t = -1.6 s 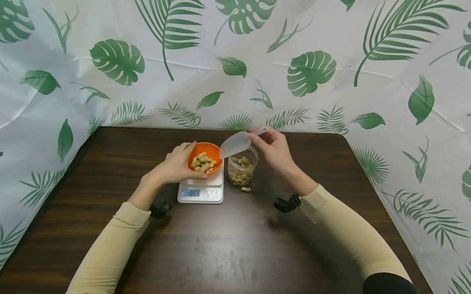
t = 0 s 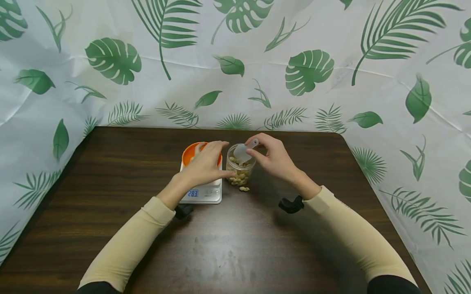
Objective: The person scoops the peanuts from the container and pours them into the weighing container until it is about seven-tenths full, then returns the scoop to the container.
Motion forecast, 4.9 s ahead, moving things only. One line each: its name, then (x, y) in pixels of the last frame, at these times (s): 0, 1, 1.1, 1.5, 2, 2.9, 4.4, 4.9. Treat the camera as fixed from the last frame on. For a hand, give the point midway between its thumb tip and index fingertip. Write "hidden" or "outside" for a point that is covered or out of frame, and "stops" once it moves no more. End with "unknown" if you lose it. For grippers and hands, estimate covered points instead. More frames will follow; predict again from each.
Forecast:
translucent plastic scoop: (244, 152) (237, 157) (238, 156) (237, 156) (237, 157) (246, 150) (252, 150) (253, 150)
right hand: (254, 148) (244, 157) (246, 156) (245, 154) (245, 155) (264, 142) (273, 144) (274, 146)

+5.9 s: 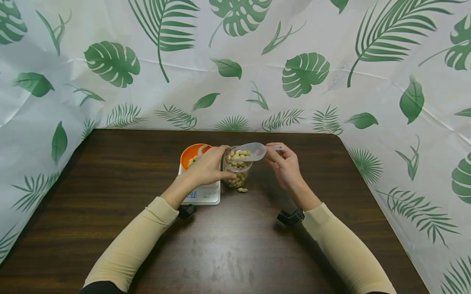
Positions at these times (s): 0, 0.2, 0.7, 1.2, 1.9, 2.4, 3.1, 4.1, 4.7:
translucent plastic scoop: (252, 151) (252, 150) (245, 146) (237, 147) (229, 148) (232, 146) (240, 146) (246, 148) (242, 153)
scoopful of peanuts in shells: (239, 154) (239, 153) (231, 150) (224, 151) (210, 158) hidden hidden hidden hidden
left hand: (242, 162) (242, 160) (228, 158) (208, 157) (206, 158) (206, 158) (210, 158) (235, 158) (239, 156)
right hand: (274, 147) (274, 145) (267, 140) (258, 141) (247, 142) (252, 139) (260, 138) (265, 142) (253, 149)

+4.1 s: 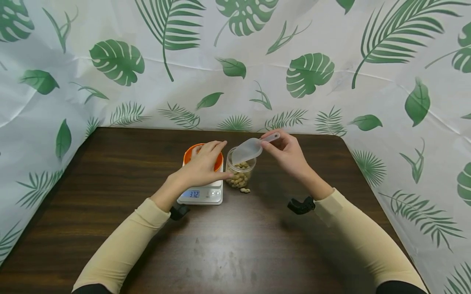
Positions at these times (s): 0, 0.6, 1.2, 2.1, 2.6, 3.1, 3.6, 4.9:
translucent plastic scoop: (250, 148) (246, 153) (243, 155) (239, 158) (239, 160) (240, 159) (240, 161) (247, 154)
left hand: (238, 157) (243, 156) (247, 158) stops
right hand: (269, 142) (257, 149) (253, 152) (250, 156) (248, 160) (250, 160) (250, 159) (267, 150)

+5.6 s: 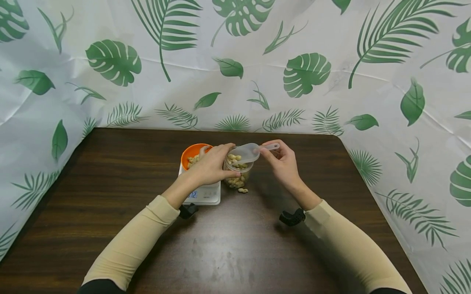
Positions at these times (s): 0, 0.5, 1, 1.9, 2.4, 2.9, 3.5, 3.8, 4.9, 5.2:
translucent plastic scoop: (249, 152) (251, 152) (252, 151) (251, 145) (240, 145) (233, 146) (230, 148) (236, 146) (250, 152) (244, 156)
scoopful of peanuts in shells: (234, 158) (235, 156) (235, 155) (234, 150) (222, 151) (215, 155) hidden hidden hidden hidden
right hand: (270, 148) (272, 147) (273, 146) (274, 140) (262, 139) (252, 141) (252, 141) (258, 139) (270, 144) (261, 149)

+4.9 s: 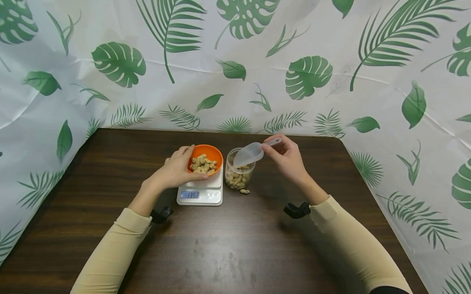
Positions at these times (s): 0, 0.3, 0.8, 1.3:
translucent plastic scoop: (252, 153) (247, 157) (244, 160) (243, 162)
right hand: (272, 146) (264, 150) (259, 155) (258, 156)

